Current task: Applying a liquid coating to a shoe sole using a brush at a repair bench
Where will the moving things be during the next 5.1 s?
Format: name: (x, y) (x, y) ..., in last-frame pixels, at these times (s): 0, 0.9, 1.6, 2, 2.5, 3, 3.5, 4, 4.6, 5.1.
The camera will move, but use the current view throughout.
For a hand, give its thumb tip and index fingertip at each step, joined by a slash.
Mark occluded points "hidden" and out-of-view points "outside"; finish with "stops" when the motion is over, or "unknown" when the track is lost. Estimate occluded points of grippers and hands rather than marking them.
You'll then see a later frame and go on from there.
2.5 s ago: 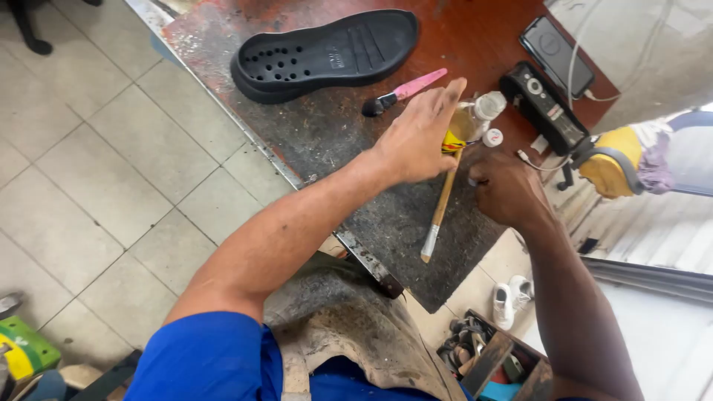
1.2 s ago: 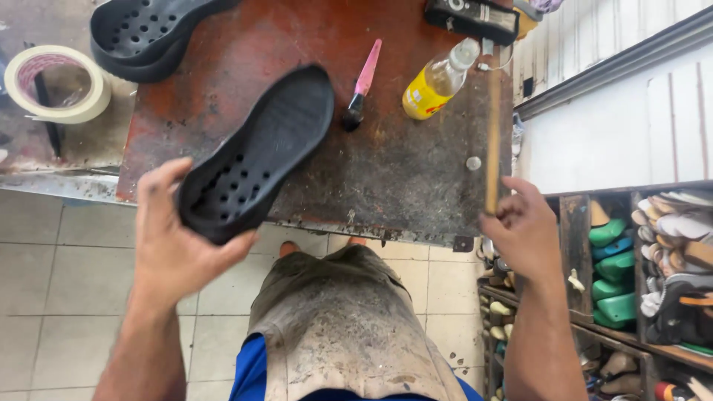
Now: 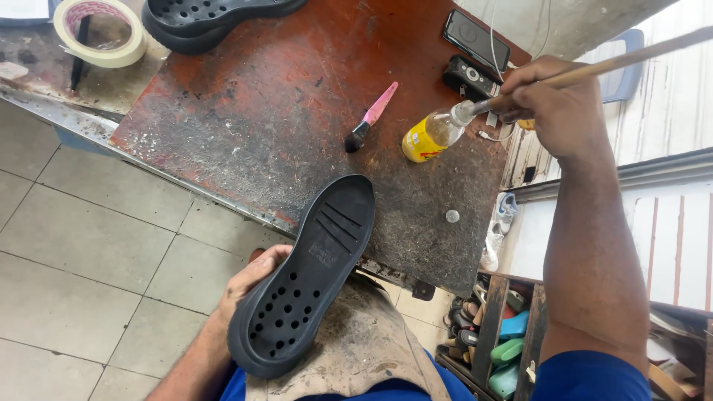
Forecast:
black rubber shoe sole: (306, 273) (302, 274) (303, 263) (303, 264) (318, 272) (299, 263) (278, 256) (250, 261) (275, 264) (288, 260)
long wooden-handled brush: (590, 70) (605, 74) (464, 216) (453, 249) (442, 265) (449, 238) (436, 234) (430, 215) (452, 225) (476, 199)
left hand: (274, 261)/(298, 255) (254, 264)/(302, 225) (260, 253)/(295, 217) (278, 236)/(313, 214) (309, 255)/(318, 217) (268, 193)/(317, 189) (251, 168)/(302, 164) (240, 152)/(310, 165) (271, 161)/(300, 136) (279, 162)/(322, 151)
right hand: (522, 91)/(506, 90) (583, 62)/(566, 73) (384, 200)/(396, 198) (362, 210)/(368, 213) (372, 199)/(377, 204) (355, 191)/(367, 191) (329, 162)/(333, 165) (321, 162)/(332, 167) (349, 173)/(349, 179) (376, 162)/(380, 164)

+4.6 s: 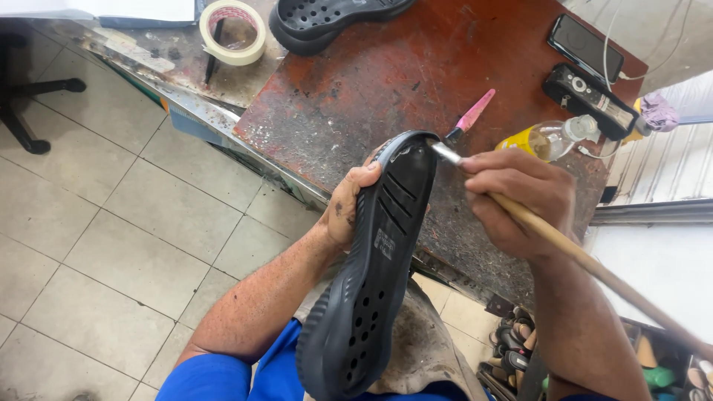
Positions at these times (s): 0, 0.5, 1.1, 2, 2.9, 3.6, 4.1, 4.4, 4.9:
black rubber shoe sole: (373, 263) (384, 261) (378, 260) (410, 266) (392, 265) (406, 274) (426, 281) (407, 296) (342, 318)
long wooden-handled brush: (574, 252) (600, 227) (578, 254) (619, 232) outside outside (611, 238) (580, 248) (490, 328)
left hand: (382, 166)/(407, 143) (388, 167)/(424, 159) (406, 159)/(436, 175) (416, 182)/(436, 149) (362, 221)/(412, 216) (363, 245)/(410, 211) (366, 264)/(408, 221) (346, 285)/(394, 238) (263, 311)/(348, 252)
right hand: (465, 187)/(466, 192) (490, 177)/(495, 180) (463, 211)/(467, 216) (488, 217)/(491, 222) (618, 111)/(609, 107) outside (613, 234)/(574, 229) (475, 238)/(491, 239) (395, 301)/(410, 298)

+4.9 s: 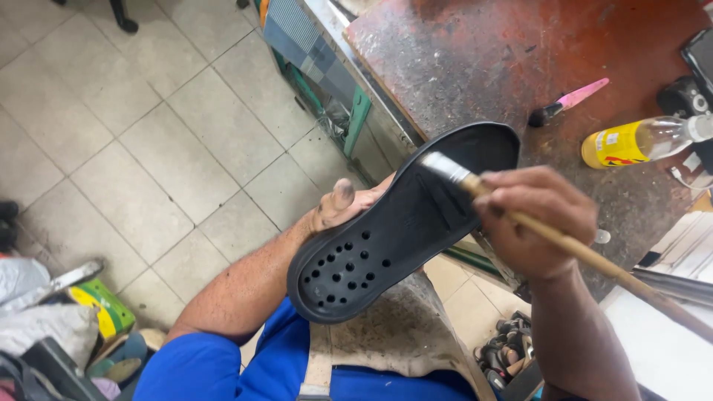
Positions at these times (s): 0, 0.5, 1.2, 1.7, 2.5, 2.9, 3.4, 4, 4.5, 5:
black rubber shoe sole: (403, 221) (383, 215) (434, 217) (447, 225) (448, 229) (446, 231) (459, 241) (481, 239) (495, 218) (490, 198)
long wooden-handled brush: (574, 248) (584, 243) (573, 299) (598, 281) (646, 247) (664, 263) outside outside outside (648, 247)
left hand: (343, 180)/(423, 170) (337, 175)/(407, 157) (378, 170)/(443, 167) (384, 176)/(451, 174) (421, 203)/(462, 170) (437, 200)/(465, 167) (443, 210)/(470, 202) (443, 231)/(474, 222) (440, 238)/(464, 205) (442, 275)/(433, 173)
right hand: (477, 205)/(494, 207) (509, 161)/(527, 165) (475, 257)/(484, 257) (500, 248)/(513, 247) (535, 179)/(543, 187) (576, 183)/(592, 190) outside outside outside (573, 238)/(597, 229)

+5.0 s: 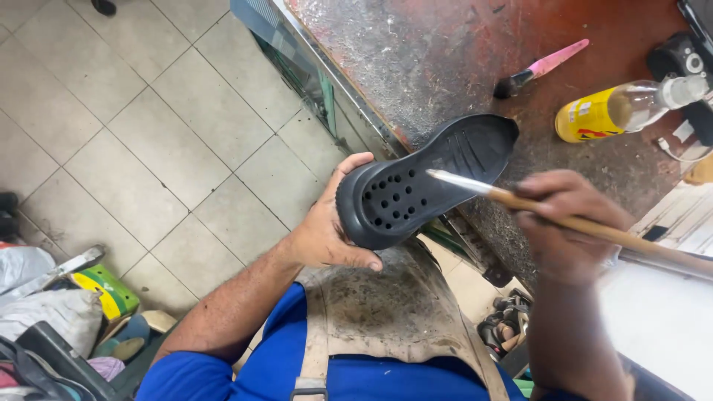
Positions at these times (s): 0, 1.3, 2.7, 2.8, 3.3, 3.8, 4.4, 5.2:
black rubber shoe sole: (429, 180) (360, 201) (368, 197) (369, 200) (372, 199) (367, 200) (371, 201) (455, 181)
long wooden-handled brush: (596, 231) (537, 277) (538, 275) (539, 252) (561, 251) (520, 297) (526, 264) outside
left hand: (376, 265)/(370, 154) (341, 133)/(351, 161) (360, 141)/(370, 162) (358, 142)/(374, 165) (365, 142)/(363, 167) (355, 143)/(376, 170) (353, 148)/(362, 177) (403, 218)/(396, 121)
right hand: (521, 221)/(544, 210) (428, 230)/(436, 236) (430, 229)/(440, 235) (435, 232)/(444, 234) (456, 225)/(466, 226) (433, 247)/(435, 262) (429, 253)/(431, 263) outside

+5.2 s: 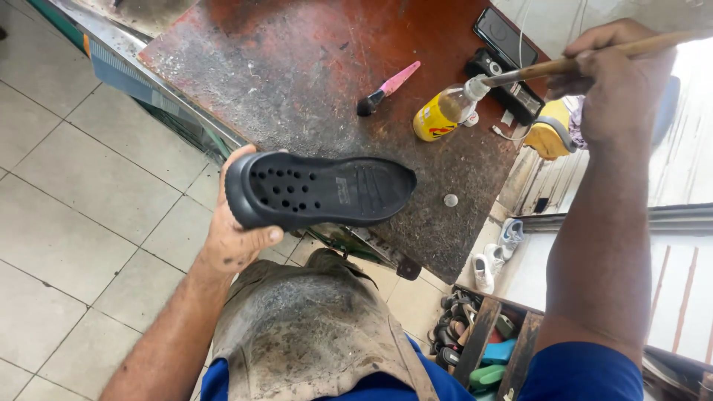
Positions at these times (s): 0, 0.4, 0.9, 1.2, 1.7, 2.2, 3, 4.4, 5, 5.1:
black rubber shoe sole: (323, 190) (326, 207) (323, 207) (317, 202) (295, 197) (288, 241) (267, 244) (266, 260) (263, 266) (260, 263)
long wooden-handled brush: (607, 55) (570, 42) (626, 63) (553, 125) (428, 227) (423, 237) (428, 208) (414, 203) (418, 233) (417, 231)
left hand: (283, 234)/(256, 148) (285, 262)/(252, 179) (284, 260)/(252, 176) (284, 253)/(249, 169) (292, 240)/(251, 151) (228, 136)/(269, 154) (231, 128)/(266, 161) (241, 147)/(285, 167) stops
right hand: (585, 56)/(574, 54) (497, 70)/(491, 70) (621, 49)/(602, 58) (568, 140)/(560, 112) (352, 201)/(366, 201) (331, 194)/(327, 216) (335, 199)/(333, 210) (341, 217)/(333, 222) (328, 204)/(321, 213) (335, 212)/(329, 220)

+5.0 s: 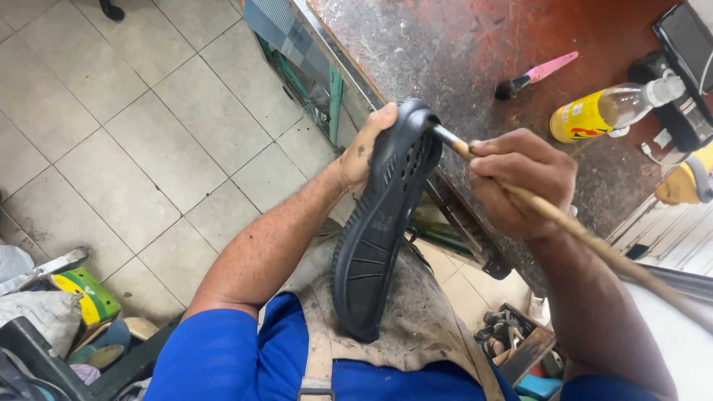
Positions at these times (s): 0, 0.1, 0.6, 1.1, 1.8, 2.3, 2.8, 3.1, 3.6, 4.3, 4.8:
black rubber shoe sole: (383, 217) (383, 213) (379, 209) (380, 201) (406, 161) (410, 116) (443, 87) (449, 81) (472, 74) (477, 82) (476, 83)
long wooden-handled brush: (574, 227) (575, 225) (543, 259) (607, 248) outside outside outside (673, 152) (669, 206) (649, 231) (649, 177)
left hand: (400, 103)/(432, 131) (404, 99)/(432, 126) (409, 100)/(422, 128) (386, 139)/(405, 148) (381, 151)/(419, 163) (380, 203)/(411, 167) (444, 154)/(434, 143) (448, 154)/(457, 133) (474, 156)/(486, 110) (470, 166)/(481, 125) (466, 175)/(487, 142)
right hand: (475, 174)/(467, 181) (481, 184)/(474, 190) (462, 209)/(457, 225) (517, 237)/(516, 227) outside outside (704, 160)/outside (555, 144)/(559, 139) (539, 150)/(538, 154) (537, 164)/(533, 174) (521, 179)/(530, 176)

